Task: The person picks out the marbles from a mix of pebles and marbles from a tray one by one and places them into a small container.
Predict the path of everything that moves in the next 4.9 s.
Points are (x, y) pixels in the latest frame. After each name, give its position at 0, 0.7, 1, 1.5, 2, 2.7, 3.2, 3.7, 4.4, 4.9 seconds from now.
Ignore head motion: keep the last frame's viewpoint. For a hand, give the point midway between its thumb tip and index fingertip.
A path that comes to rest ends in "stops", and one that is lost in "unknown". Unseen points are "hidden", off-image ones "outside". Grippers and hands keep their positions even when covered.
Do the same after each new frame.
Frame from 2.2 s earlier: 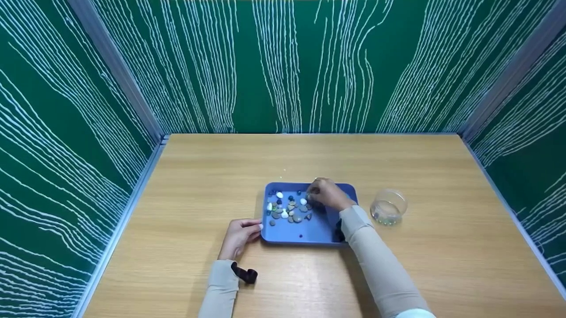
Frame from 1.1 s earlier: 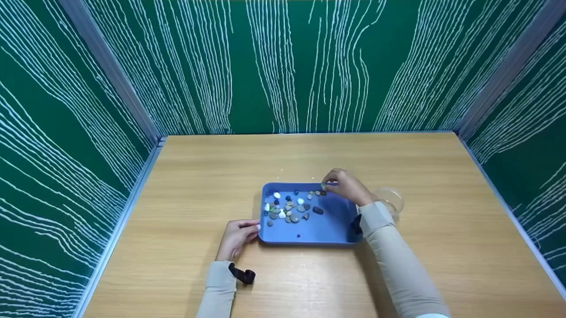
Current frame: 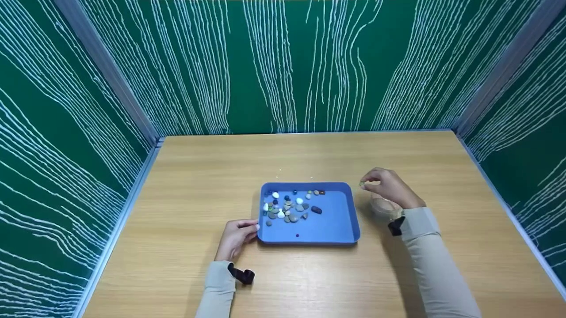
pale green glass marble: (362, 185) (381, 188) (382, 190) hidden hidden hidden hidden hidden hidden hidden
right hand: (372, 183) (393, 187) (393, 187) (393, 188) (391, 187) (379, 181) (364, 177) (350, 177) (331, 179) (318, 183)

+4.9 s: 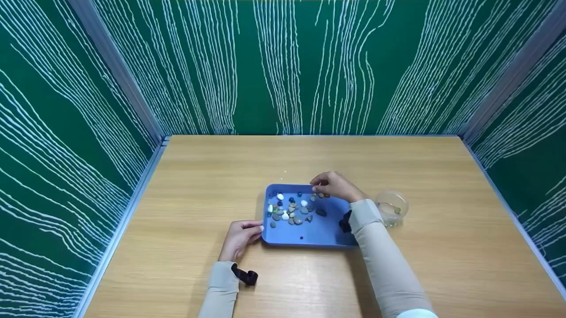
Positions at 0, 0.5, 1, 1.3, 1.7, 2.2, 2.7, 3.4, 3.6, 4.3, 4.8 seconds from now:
clear teal glass marble: (300, 194) (300, 194) (300, 194) (300, 194) (298, 198) (298, 199) (298, 200) (303, 197) (306, 195) (321, 191) (337, 190)
right hand: (323, 185) (314, 188) (311, 191) (310, 193) (308, 196) (309, 199) (309, 200) (313, 194) (316, 193) (331, 188) (347, 187)

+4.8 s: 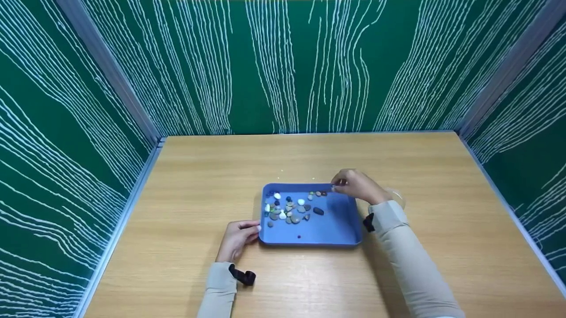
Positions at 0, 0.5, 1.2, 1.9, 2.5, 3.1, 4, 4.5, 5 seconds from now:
clear teal glass marble: (333, 188) (348, 188) (369, 189) (381, 190) (383, 191) hidden hidden hidden hidden
right hand: (344, 185) (358, 186) (380, 187) (392, 190) (395, 189) (391, 189) (374, 188) (361, 186) (344, 184)

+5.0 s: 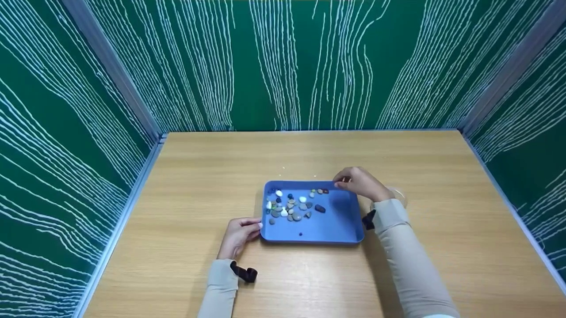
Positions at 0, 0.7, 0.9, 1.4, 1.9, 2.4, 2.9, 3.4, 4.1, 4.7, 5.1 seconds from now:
green glass marble: (274, 206) (274, 206) (274, 206) (274, 206) (274, 206) (274, 206) (274, 206) (274, 205) (286, 199) (306, 193) (319, 190)
right hand: (346, 182) (322, 186) (317, 187) (303, 190) (290, 197) (284, 204) (284, 207) (285, 205) (296, 199) (316, 192) (330, 188)

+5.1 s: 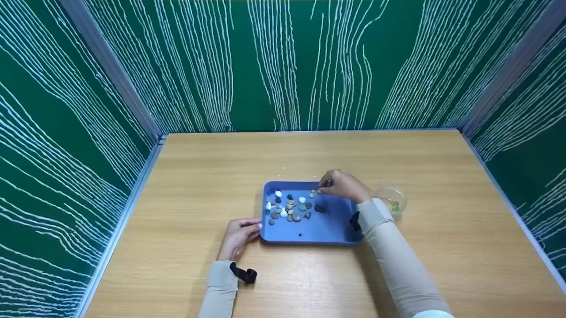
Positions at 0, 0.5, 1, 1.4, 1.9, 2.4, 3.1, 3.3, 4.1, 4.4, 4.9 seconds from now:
green glass marble: (318, 190) (344, 187) (368, 188) (384, 188) (387, 192) hidden hidden hidden hidden hidden hidden
right hand: (329, 188) (355, 185) (378, 186) (395, 187) (399, 191) (398, 188) (377, 181) (369, 179) (330, 181) (316, 184) (298, 190)

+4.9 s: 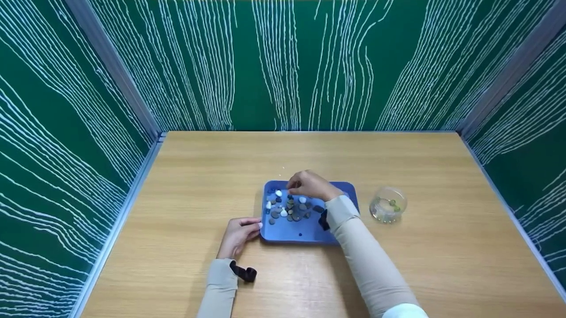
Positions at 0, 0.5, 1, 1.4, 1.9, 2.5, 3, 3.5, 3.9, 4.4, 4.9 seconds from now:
dark glass marble: (268, 211) (268, 211) (268, 211) (268, 212) (267, 213) (269, 212) (276, 208) (289, 205) (300, 199) (316, 195) (337, 191)
right hand: (298, 190) (283, 199) (279, 207) (278, 211) (278, 213) (280, 211) (286, 206) (298, 202) (309, 199) (327, 194) (347, 191)

